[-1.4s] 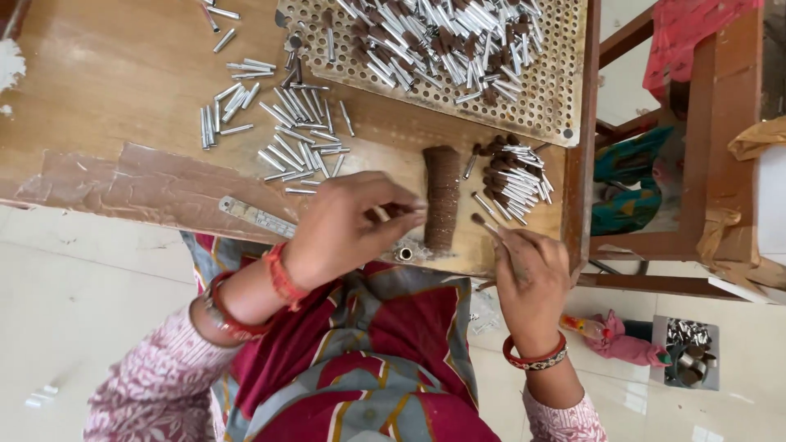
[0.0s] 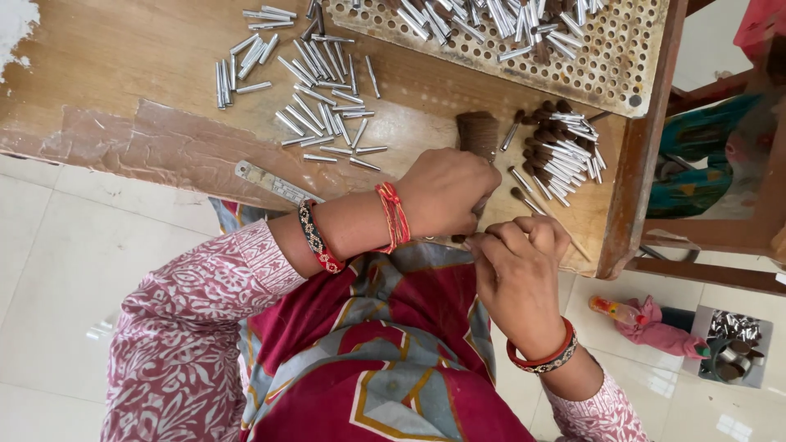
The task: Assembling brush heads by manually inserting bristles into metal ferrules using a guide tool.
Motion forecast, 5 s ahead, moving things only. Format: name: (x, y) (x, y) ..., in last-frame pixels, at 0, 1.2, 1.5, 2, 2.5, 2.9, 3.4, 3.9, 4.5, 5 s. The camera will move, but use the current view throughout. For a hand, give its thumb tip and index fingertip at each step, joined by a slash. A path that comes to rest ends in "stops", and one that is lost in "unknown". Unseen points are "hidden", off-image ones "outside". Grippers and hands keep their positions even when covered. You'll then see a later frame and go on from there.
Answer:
small brass bristle-shaping cup: (420, 233) (420, 233) (420, 233) (420, 233) (441, 243) (438, 246) (436, 253) (441, 240) (447, 240) (439, 234)
small tuft of brown bristles: hidden (444, 280) (445, 285) (460, 282) (451, 246) hidden hidden hidden hidden hidden
left hand: (468, 218)/(472, 203) (425, 285)/(429, 278) (431, 294)/(431, 287) (397, 263)/(395, 254) (411, 255)/(430, 234) (412, 258)/(431, 238) (414, 264)/(420, 222) (379, 204)/(380, 186) (406, 244)/(399, 223) (436, 254)/(423, 229)
right hand: (481, 251)/(473, 244) (450, 292)/(446, 284) (440, 305)/(453, 274) (464, 279)/(465, 270) (459, 249)/(457, 243) (445, 256)/(446, 235) (440, 274)/(447, 243) (438, 248)/(445, 236) (444, 243)/(453, 229) (451, 251)/(446, 225)

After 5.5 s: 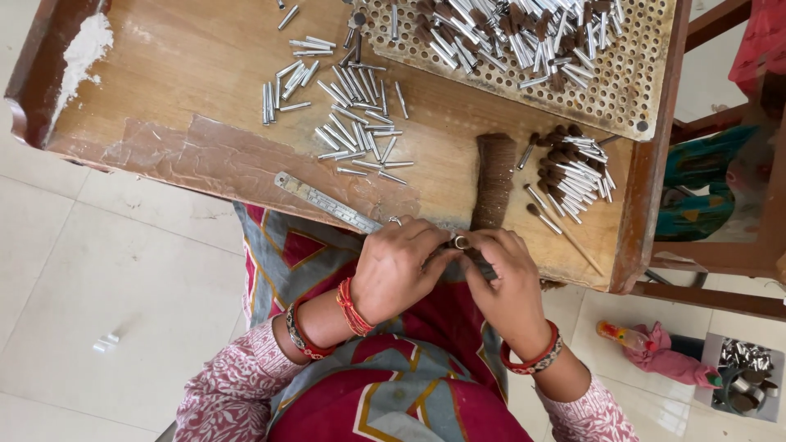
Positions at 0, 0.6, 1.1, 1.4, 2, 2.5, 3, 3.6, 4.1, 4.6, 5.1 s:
silver metal ferrule: (393, 178) (393, 178) (393, 178) (393, 178) (393, 178) (393, 178) (394, 174) (460, 286) (466, 291) (458, 275) (460, 280)
small tuft of brown bristles: hidden hidden (472, 264) (467, 287) (455, 284) (454, 293) (470, 281) (472, 292) (473, 297) hidden hidden
left hand: (453, 255)/(448, 240) (447, 257)/(445, 243) (454, 278)/(456, 272) (453, 288)/(464, 291) (446, 278)/(446, 282) (449, 296)/(449, 299) (380, 176)/(378, 177) (450, 274)/(452, 266) (453, 277)/(454, 274) (446, 267)/(442, 260) (444, 271)/(443, 263)
right hand: (467, 255)/(467, 233) (460, 249)/(460, 235) (490, 270)/(489, 262) (477, 290)/(478, 281) (474, 296)/(472, 284) (468, 305)/(460, 287) (477, 281)/(478, 269) (483, 294)/(485, 287) (480, 295)/(485, 287) (470, 287)/(473, 272) (471, 292)/(472, 271)

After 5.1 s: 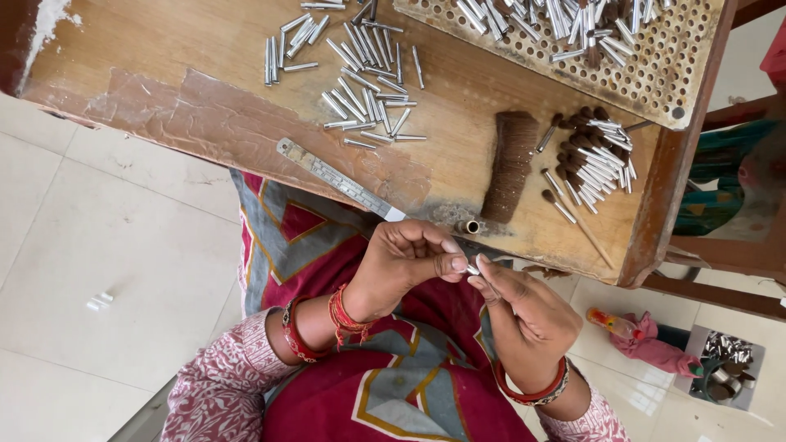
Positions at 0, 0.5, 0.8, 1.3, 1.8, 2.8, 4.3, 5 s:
thin brush with wooden handle: (578, 220) (578, 220) (578, 220) (578, 220) (578, 220) (573, 265) (561, 227) (561, 227)
silver metal ferrule: (470, 269) (464, 263) (473, 272) (473, 268) (473, 267) (437, 202) (475, 249) (476, 267)
left hand: (453, 258)/(452, 250) (452, 261)/(448, 250) (457, 269)/(456, 255) (452, 262)/(452, 252) (454, 263)/(454, 255) (427, 206)/(426, 195) (470, 263)/(471, 244) (469, 284)/(473, 270)
right hand: (480, 282)/(484, 260) (473, 296)/(505, 246) (485, 287)/(489, 268) (476, 300)/(503, 270) (469, 305)/(490, 264) (572, 272)/(578, 254) (505, 256)/(513, 237) (484, 270)/(492, 266)

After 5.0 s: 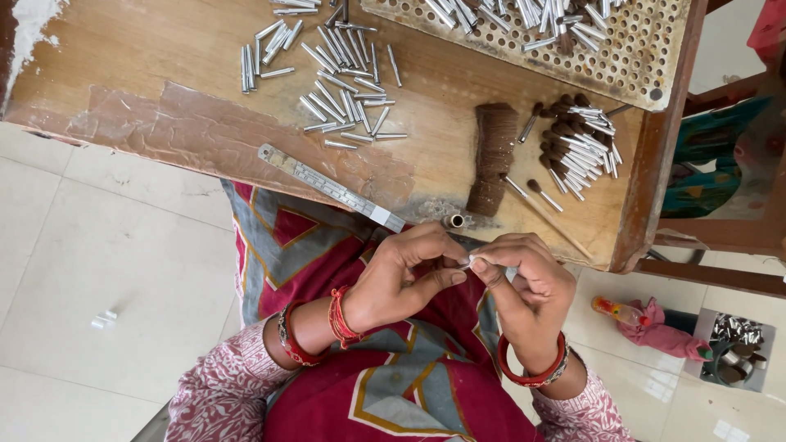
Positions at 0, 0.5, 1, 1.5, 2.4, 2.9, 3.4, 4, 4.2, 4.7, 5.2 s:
silver metal ferrule: (468, 262) (461, 260) (440, 259) (417, 237) (429, 251) (450, 264) (459, 272) hidden hidden hidden hidden
left hand: (461, 279)/(463, 264) (453, 282)/(456, 263) (396, 282)/(408, 269) (356, 230)/(370, 203) (424, 263)/(426, 249) (447, 284)/(444, 273) (457, 287)/(451, 276) (495, 196)/(496, 186) (492, 192)/(497, 187) (499, 202)/(500, 183) (496, 201)/(500, 191)
right hand: (475, 263)/(482, 259) (466, 271)/(476, 255) (439, 267)/(444, 254) (422, 249)/(419, 232) (430, 277)/(440, 268) (460, 264)/(459, 258) (467, 267)/(468, 266) (568, 215)/(565, 201) (527, 246)/(502, 221) (503, 232)/(504, 220) (508, 231)/(509, 221)

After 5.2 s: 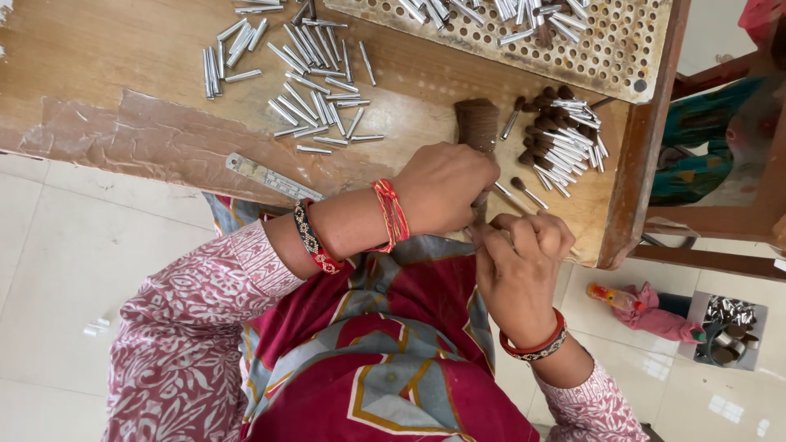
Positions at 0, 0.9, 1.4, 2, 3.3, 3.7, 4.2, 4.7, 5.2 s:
small brass bristle-shaping cup: (433, 228) (433, 228) (433, 228) (433, 228) (442, 248) (445, 254) (454, 237) (440, 234) (444, 237)
small tuft of brown bristles: hidden (464, 239) (456, 278) (450, 287) hidden hidden hidden hidden hidden
left hand: (468, 209)/(471, 198) (418, 229)/(404, 215) (441, 281)/(441, 275) (433, 287)/(439, 288) (424, 256)/(434, 208) (426, 261)/(442, 200) (312, 171)/(305, 171) (427, 256)/(418, 231) (440, 254)/(428, 227)
right hand: (481, 239)/(480, 229) (469, 252)/(465, 237) (459, 285)/(463, 280) (459, 291)/(457, 282) (443, 273)/(455, 239) (436, 266)/(445, 244) (446, 243)/(451, 231) (448, 246)/(447, 227) (454, 252)/(446, 225)

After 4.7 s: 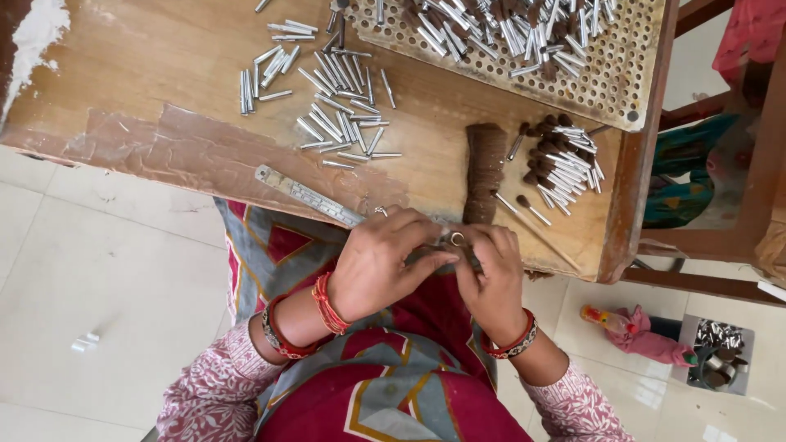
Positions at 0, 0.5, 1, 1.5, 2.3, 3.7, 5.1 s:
silver metal ferrule: (339, 165) (339, 165) (339, 165) (339, 165) (339, 165) (339, 165) (462, 289)
small tuft of brown bristles: hidden hidden hidden hidden (471, 279) (454, 285) (470, 293)
left hand: (446, 258)/(438, 234) (458, 257)/(447, 231) (453, 248)/(448, 234) (450, 250)/(447, 236) (455, 275)/(470, 280) (446, 290)/(443, 290) (448, 275)/(449, 271)
right hand: (463, 251)/(463, 232) (467, 258)/(461, 231) (465, 258)/(461, 224) (459, 243)/(460, 224) (482, 282)/(482, 270) (467, 294)/(460, 282) (479, 294)/(482, 287)

